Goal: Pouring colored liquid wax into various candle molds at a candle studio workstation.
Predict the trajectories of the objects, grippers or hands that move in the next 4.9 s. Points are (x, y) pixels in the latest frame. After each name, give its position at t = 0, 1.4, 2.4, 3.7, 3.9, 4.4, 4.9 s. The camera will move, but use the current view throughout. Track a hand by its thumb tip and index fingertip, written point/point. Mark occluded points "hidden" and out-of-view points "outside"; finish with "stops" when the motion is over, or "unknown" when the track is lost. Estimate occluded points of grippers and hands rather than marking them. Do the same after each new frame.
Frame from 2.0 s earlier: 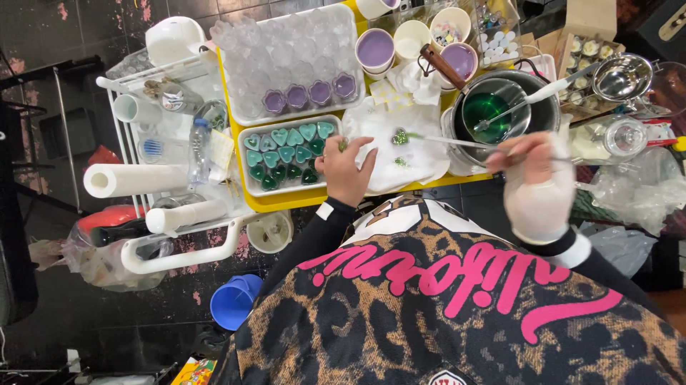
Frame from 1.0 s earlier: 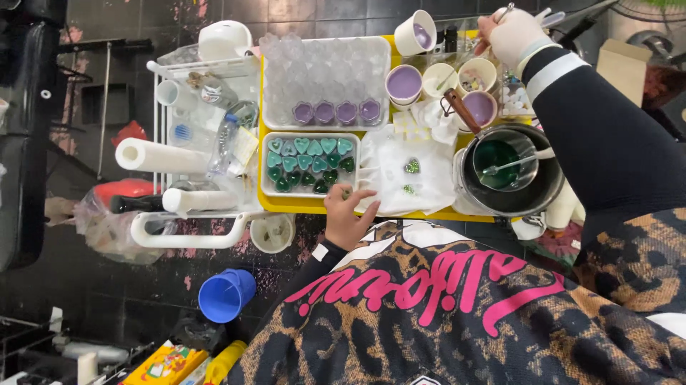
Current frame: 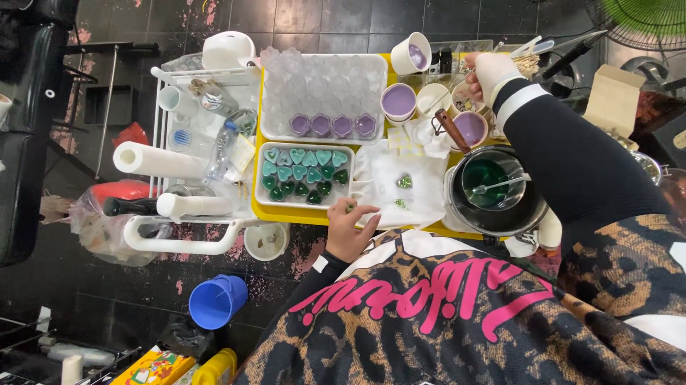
long thin metal spoon: (461, 83) (467, 122) stops
small vial of green glitter: (350, 205) (360, 217) (354, 221) (402, 245) (398, 248) (404, 238) (410, 228)
left hand: (378, 218)/(375, 210) (376, 238)/(374, 234) (369, 245)/(368, 239) (420, 281)/(407, 270) (423, 278)/(401, 267) (414, 273)/(409, 263) (429, 278)/(395, 265)
right hand: (468, 57)/(466, 66) (406, 222)/(413, 217) (404, 206)/(395, 193) (411, 252)/(407, 236) (405, 258)/(402, 241) (391, 253)/(392, 245) (419, 231)/(415, 216)

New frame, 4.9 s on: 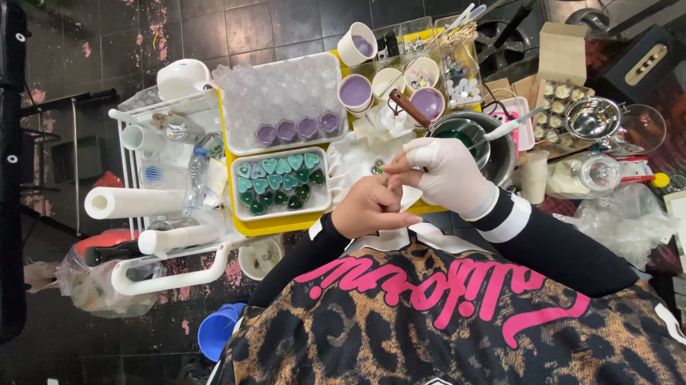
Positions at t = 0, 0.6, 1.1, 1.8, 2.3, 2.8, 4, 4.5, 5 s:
small vial of green glitter: (387, 180) (407, 191) (472, 75) hidden hidden hidden hidden hidden hidden
metal spoon with white-wrapped handle: (497, 132) (497, 132) (497, 132) (497, 132) (497, 132) (497, 132) (473, 130) (468, 136) (451, 142)
clear heart mold with green glitter: (378, 167) (378, 167) (378, 167) (378, 167) (378, 167) (378, 167) (364, 164) (356, 162) (361, 165)
left hand: (414, 223)/(380, 220) (423, 234)/(389, 220) (383, 195)/(384, 199) (367, 196)/(368, 197) (369, 194)/(367, 193) (371, 190)/(369, 189) (373, 174)/(360, 160) (365, 175)/(352, 155) (367, 180)/(360, 158)
right hand: (396, 180)/(389, 166) (416, 190)/(411, 177) (482, 72)/(484, 64) (455, 60)/(456, 59) (453, 67)/(452, 68) (459, 48)/(458, 47) (495, 109)/(485, 114) (490, 131)/(487, 132) (476, 137)/(470, 139)

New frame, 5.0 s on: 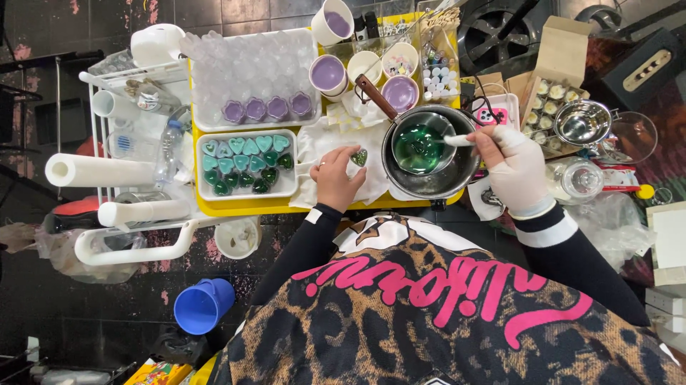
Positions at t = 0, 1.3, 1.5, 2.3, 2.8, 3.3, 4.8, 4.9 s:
small steel melting pot with wooden handle: (423, 143) (431, 140) (430, 140) (444, 140) (448, 143) (450, 137) (355, 142) (353, 140)
metal spoon with white-wrapped handle: (454, 140) (480, 150) (479, 150) (481, 161) (479, 165) (481, 165) (377, 162) (377, 162)
clear heart mold with green glitter: (359, 157) (403, 157) stops
left hand: (364, 172)/(359, 149) (387, 117)/(383, 98) (389, 117)/(385, 106) (398, 130)/(395, 122) (398, 137)/(393, 126) (390, 135)/(384, 123) (305, 150)/(299, 143) (303, 148)/(295, 143)
right hand: (479, 137)/(473, 138) (523, 149)/(511, 150) (522, 149)/(509, 150) (512, 156)/(505, 158) (519, 160)/(505, 162) (528, 165)/(514, 167) (405, 194)/(412, 177) (403, 187)/(404, 172)

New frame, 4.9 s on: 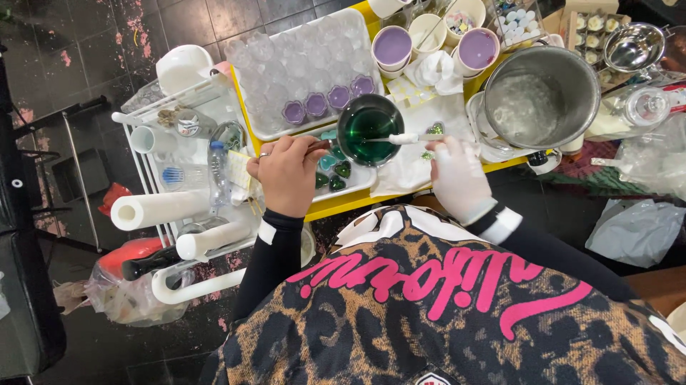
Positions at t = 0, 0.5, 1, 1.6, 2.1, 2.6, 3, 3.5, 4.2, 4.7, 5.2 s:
small steel melting pot with wooden handle: (371, 129) (363, 135) (366, 135) (385, 130) (391, 136) (390, 141) (393, 140) (394, 140) (395, 141) (383, 134) (383, 140)
left hand: (324, 149)/(315, 146) (315, 156)/(307, 151) (320, 156)/(311, 152) (340, 149)/(333, 143) (347, 153)/(340, 146) (347, 157)/(340, 151) (350, 158)/(343, 151) (352, 158)/(343, 152) (352, 165)/(343, 163) stops
right hand: (431, 165)/(429, 150) (435, 144)/(429, 127) (420, 133)/(414, 130) (512, 177)/(497, 182) (526, 151)/(522, 151) (515, 159)/(530, 155) (522, 152)/(522, 160) (518, 164)/(548, 159) (441, 146)/(438, 124) (421, 135)/(413, 135) (423, 136)/(416, 135)

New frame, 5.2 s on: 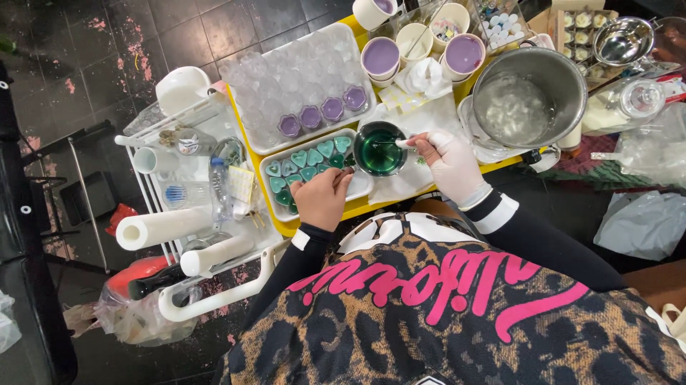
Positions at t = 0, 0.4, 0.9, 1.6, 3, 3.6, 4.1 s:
small steel melting pot with wooden handle: (379, 149) (379, 149) (377, 148) (379, 129) (391, 117) (384, 113) (381, 111)
metal spoon with white-wrapped handle: (403, 143) (404, 145) (407, 143) (423, 141) (438, 148) (459, 158) (459, 157)
left hand: (349, 176)/(341, 178) (349, 178)/(339, 180) (350, 180)/(343, 184) (353, 169)/(347, 173) (366, 159)/(359, 160) (361, 154)/(354, 155) (358, 154)/(352, 153)
right hand: (417, 143)/(411, 143) (417, 145)/(410, 144) (424, 143)/(417, 146) (439, 147)/(436, 150) (481, 149)/(463, 154) (502, 163)/(485, 167) (500, 163)/(484, 166)

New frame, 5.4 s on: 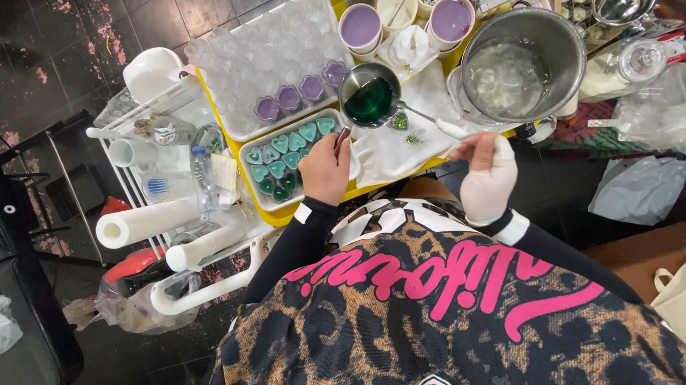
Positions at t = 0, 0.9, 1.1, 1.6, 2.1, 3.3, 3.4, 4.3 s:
small steel melting pot with wooden handle: (369, 94) (373, 95) (370, 95) (354, 86) (352, 86) (371, 90) stops
metal spoon with white-wrapped handle: (444, 125) (419, 121) (422, 123) (439, 130) (443, 131) (453, 122) (441, 117) (424, 121)
right hand: (492, 139)/(474, 144) (459, 116)/(441, 126) (467, 120)/(449, 129) (487, 133)/(468, 138) (483, 135)/(467, 140) (504, 129)/(484, 134) (488, 125)/(471, 130) (466, 119)/(449, 127)

